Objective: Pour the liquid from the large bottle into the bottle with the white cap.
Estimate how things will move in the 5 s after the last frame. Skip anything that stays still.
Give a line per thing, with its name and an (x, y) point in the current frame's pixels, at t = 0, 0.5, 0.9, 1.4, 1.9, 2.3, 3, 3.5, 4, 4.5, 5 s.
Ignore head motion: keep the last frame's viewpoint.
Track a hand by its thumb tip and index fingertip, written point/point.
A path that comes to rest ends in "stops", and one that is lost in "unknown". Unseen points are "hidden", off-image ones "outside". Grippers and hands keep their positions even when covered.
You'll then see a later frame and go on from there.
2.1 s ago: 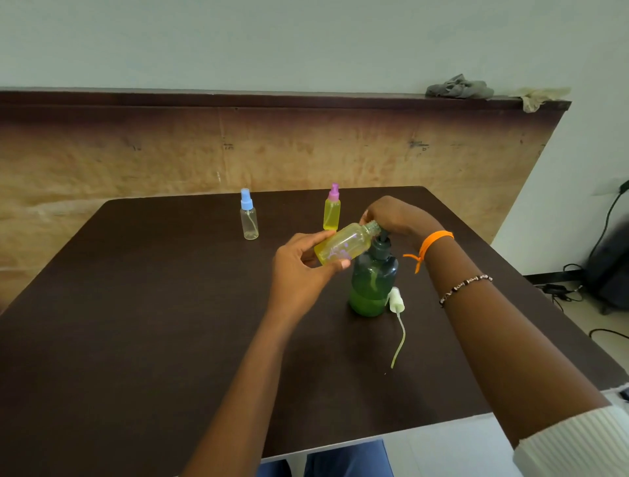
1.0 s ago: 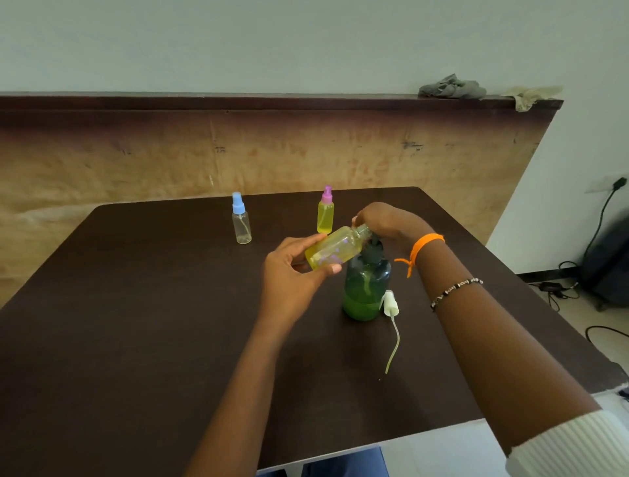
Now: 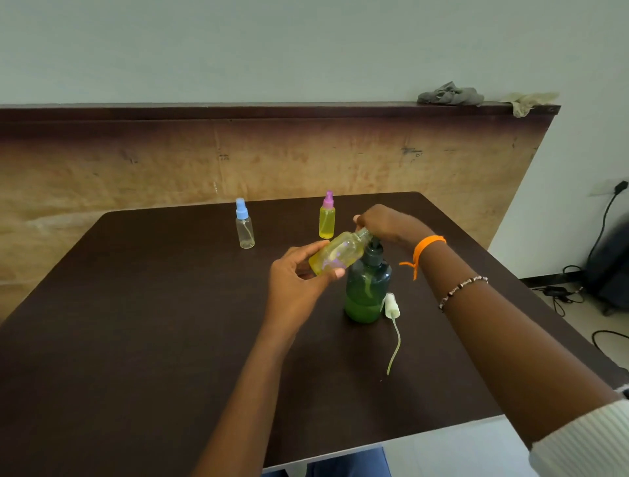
right hand: (358, 221)/(354, 237) (354, 223)/(353, 238) (360, 230)/(352, 245) (359, 235)/(351, 234) (361, 239)/(355, 245) (365, 236)/(354, 247) (368, 227)/(355, 231) (364, 228)/(351, 233) (364, 235)/(352, 243) (364, 237)/(350, 244) (360, 230)/(352, 238)

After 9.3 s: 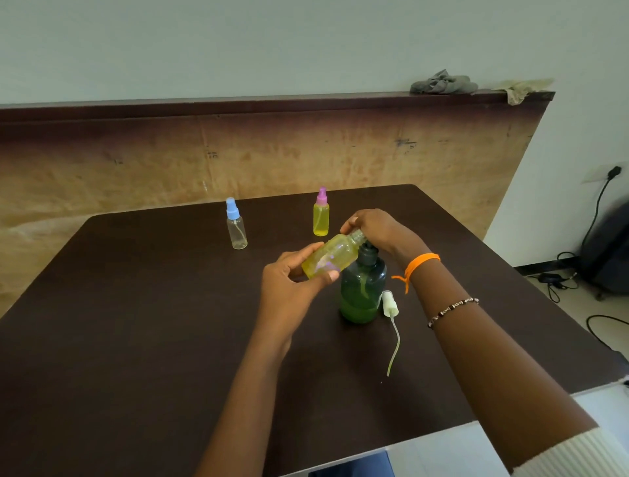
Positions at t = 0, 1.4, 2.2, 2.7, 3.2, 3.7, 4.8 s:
right hand: (357, 227)/(341, 236) (357, 228)/(349, 233) (355, 228)/(342, 235) (349, 231)/(338, 232) (355, 231)/(340, 238) (352, 235)/(343, 241) (358, 231)/(354, 236)

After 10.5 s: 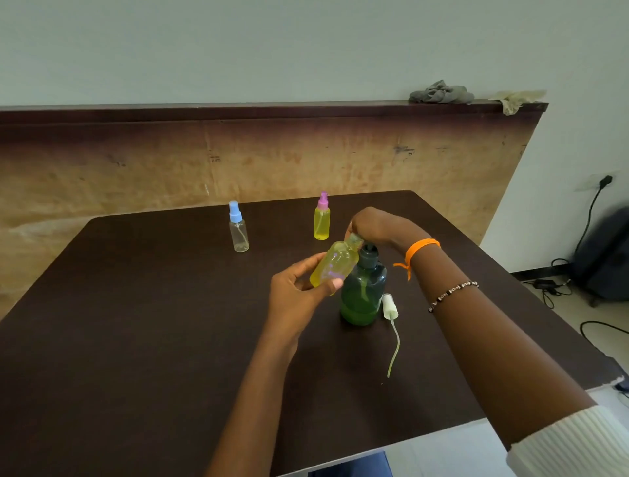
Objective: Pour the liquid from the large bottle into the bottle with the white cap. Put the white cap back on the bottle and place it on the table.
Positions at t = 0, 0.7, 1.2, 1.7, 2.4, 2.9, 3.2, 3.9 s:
small yellow bottle with purple print: (335, 264) (319, 295) (317, 307) stops
white spray cap with tube: (389, 308) (389, 308) (388, 304) (392, 288) (329, 238) (317, 254) (318, 273) (317, 269)
left hand: (339, 283)/(330, 251) (325, 312)/(318, 291) (324, 326)/(313, 301) (323, 327)/(314, 303) (325, 332)/(316, 303) (324, 327)/(314, 298) (327, 326)/(320, 298) (318, 321)/(324, 298)
right hand: (357, 239)/(352, 251) (400, 196)/(378, 210) (383, 296)/(387, 304) (393, 282)/(393, 262) (344, 230)/(337, 208) (327, 248)/(325, 234) (325, 271)/(323, 248) (326, 264)/(317, 253)

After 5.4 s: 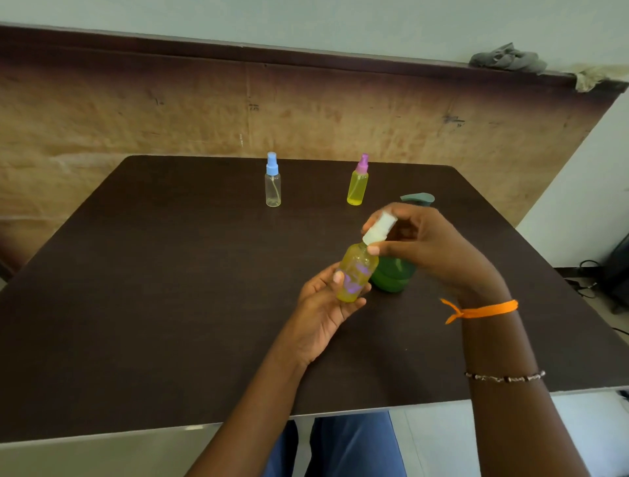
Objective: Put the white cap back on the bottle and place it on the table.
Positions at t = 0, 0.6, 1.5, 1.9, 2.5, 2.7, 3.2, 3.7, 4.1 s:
small yellow bottle with purple print: (356, 271) (346, 274) (335, 271) (334, 270) (326, 275) (323, 269) (326, 282) (320, 267) (317, 232)
white spray cap with tube: (379, 228) (366, 231) (350, 228) (347, 228) (329, 232) (335, 227) (338, 240) (337, 226) (333, 197)
left hand: (350, 274)/(359, 263) (340, 267)/(359, 268) (333, 261)/(348, 260) (330, 260)/(345, 260) (306, 254)/(340, 269) (300, 251)/(334, 265) (318, 264)/(347, 286) (293, 259)/(321, 277) (298, 220)/(311, 224)
right hand: (368, 252)/(364, 231) (370, 243)/(347, 235) (336, 242)/(335, 235) (332, 243)/(335, 230) (329, 244)/(314, 240) (321, 236)/(333, 245) (325, 251)/(317, 250) (320, 229)/(328, 254) (303, 241)/(310, 219)

